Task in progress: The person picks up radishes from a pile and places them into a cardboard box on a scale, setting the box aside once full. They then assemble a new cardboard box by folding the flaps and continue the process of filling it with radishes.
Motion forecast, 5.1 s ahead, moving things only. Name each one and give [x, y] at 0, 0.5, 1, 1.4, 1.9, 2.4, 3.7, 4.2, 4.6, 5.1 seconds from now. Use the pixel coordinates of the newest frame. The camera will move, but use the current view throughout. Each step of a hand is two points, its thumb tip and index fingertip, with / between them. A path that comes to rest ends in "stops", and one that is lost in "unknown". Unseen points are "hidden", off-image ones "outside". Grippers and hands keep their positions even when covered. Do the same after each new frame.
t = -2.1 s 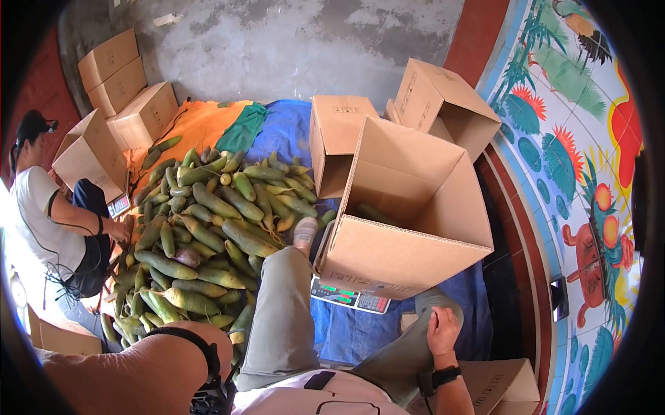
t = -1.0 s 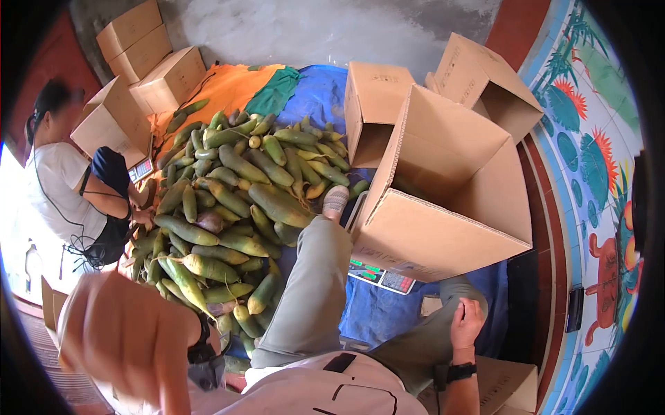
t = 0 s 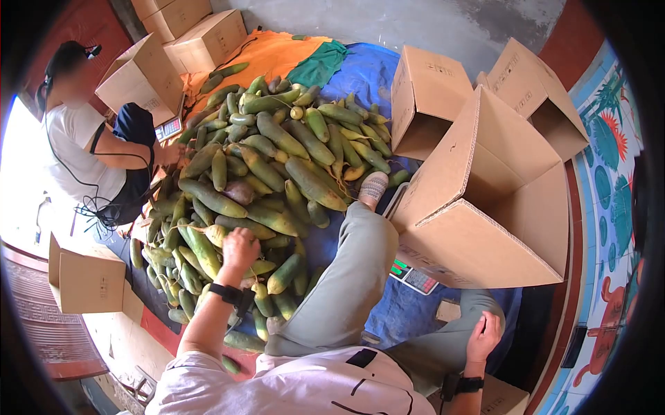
thick green radish with a pale yellow root end: [218, 237] [218, 237] [218, 237] [263, 266] [291, 293] [382, 330] [406, 64] [492, 180] [488, 212] [495, 210]
left hand: [256, 242]/[250, 239] [204, 235]/[201, 226] [207, 244]/[200, 241] [221, 258]/[207, 256] [249, 249]/[244, 251] [241, 206]/[240, 227] outside/[379, 8] [546, 154]/[532, 166] [515, 192]/[502, 193] [512, 194]/[501, 194]

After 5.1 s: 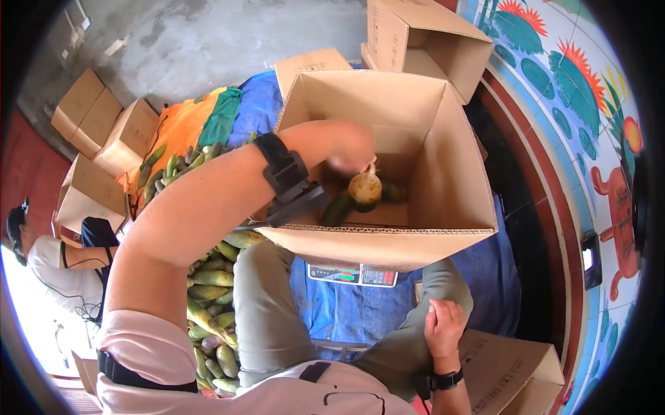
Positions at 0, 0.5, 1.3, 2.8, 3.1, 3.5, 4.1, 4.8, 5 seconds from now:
long light green radish: [204, 317] [204, 317] [195, 310] [200, 206] [414, 151] hidden hidden hidden hidden
curved green radish: [223, 322] [223, 322] [223, 322] [223, 322] [223, 322] [223, 322] [224, 323] [218, 327] [206, 321]
left hand: [375, 162]/[358, 171] [218, 135]/[223, 143] [219, 333]/[221, 340] [100, 314]/[147, 328] [196, 260]/[211, 267] [224, 324]/[223, 326] [212, 330]/[207, 321] [210, 335]/[201, 336] [186, 325]/[186, 329]
right hand: [432, 311]/[433, 302] [434, 308]/[432, 300] [428, 304]/[427, 298] [244, 213]/[150, 155] [404, 134]/[405, 102] [386, 194]/[384, 196] [372, 185]/[375, 183] [419, 290]/[412, 279] [417, 302]/[410, 293]

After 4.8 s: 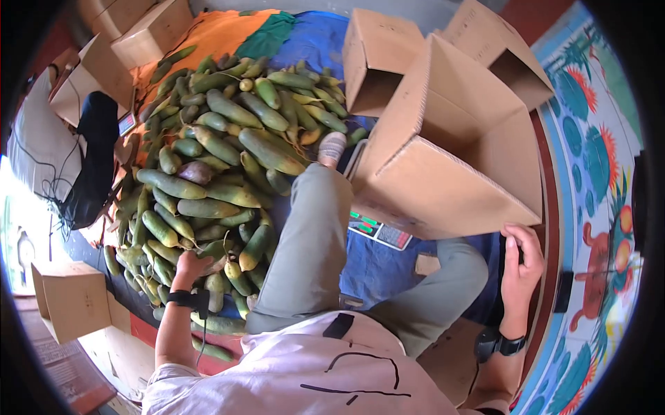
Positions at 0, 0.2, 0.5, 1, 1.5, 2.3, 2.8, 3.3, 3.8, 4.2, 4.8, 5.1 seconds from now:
curved green radish: [213, 252] [207, 243] [208, 187] [384, 289] [534, 179] [460, 157] hidden hidden hidden hidden hidden hidden
plump green radish with a yellow tip: [256, 247] [256, 247] [256, 247] [256, 247] [256, 247] [256, 247] [263, 240] [263, 243] [242, 214] [334, 268] [439, 293] [540, 169]
left hand: [210, 259]/[196, 260] [192, 243]/[188, 248] [165, 215]/[179, 211] [335, 277]/[349, 269] [265, 220]/[272, 222] [253, 260]/[242, 246] [260, 269]/[246, 246] [260, 257]/[252, 255] [228, 233]/[239, 229] [272, 294]/[293, 248] [358, 279]/[373, 259] [341, 224]/[358, 227]
right hand: [513, 238]/[511, 229] [510, 248]/[510, 238] [502, 262]/[504, 251] [423, 319]/[443, 282] [541, 233]/[562, 207] [518, 166]/[521, 157] [510, 200]/[515, 188] [506, 201]/[513, 190] [506, 205]/[515, 191] [445, 278]/[473, 237] [436, 305]/[460, 267] [535, 208]/[563, 179]

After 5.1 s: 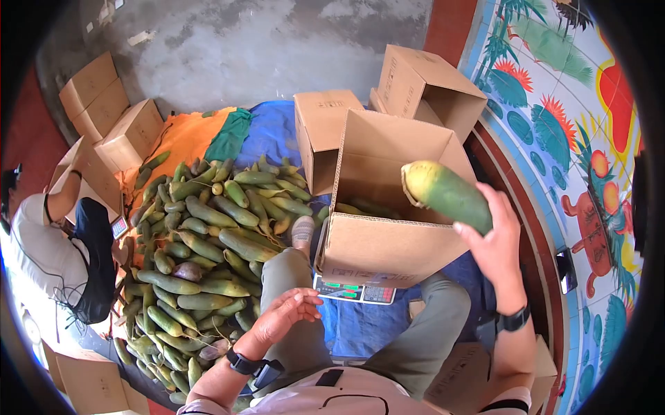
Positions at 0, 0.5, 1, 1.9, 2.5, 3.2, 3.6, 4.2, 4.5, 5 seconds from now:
plump green radish with a yellow tip: [449, 194] [410, 203] hidden hidden hidden hidden hidden hidden hidden hidden
short green radish with a thin root tail: [241, 358] [241, 358] [241, 358] [241, 358] [241, 353] [320, 312] [394, 308] [444, 203] [409, 204] hidden
left hand: [298, 294]/[318, 294] [305, 295]/[318, 298] [287, 304]/[299, 303] [225, 349]/[225, 347] [231, 341]/[234, 348] [217, 304]/[234, 333] [296, 310]/[319, 285] [297, 280]/[310, 268] stops
right hand: [460, 228]/[479, 189] [426, 197]/[428, 181] [432, 239]/[431, 211] [449, 256]/[454, 233] [444, 283]/[447, 266] [378, 346]/[393, 315] [408, 330]/[430, 295] [452, 209]/[459, 190] [444, 189]/[445, 180] [463, 238]/[469, 222]

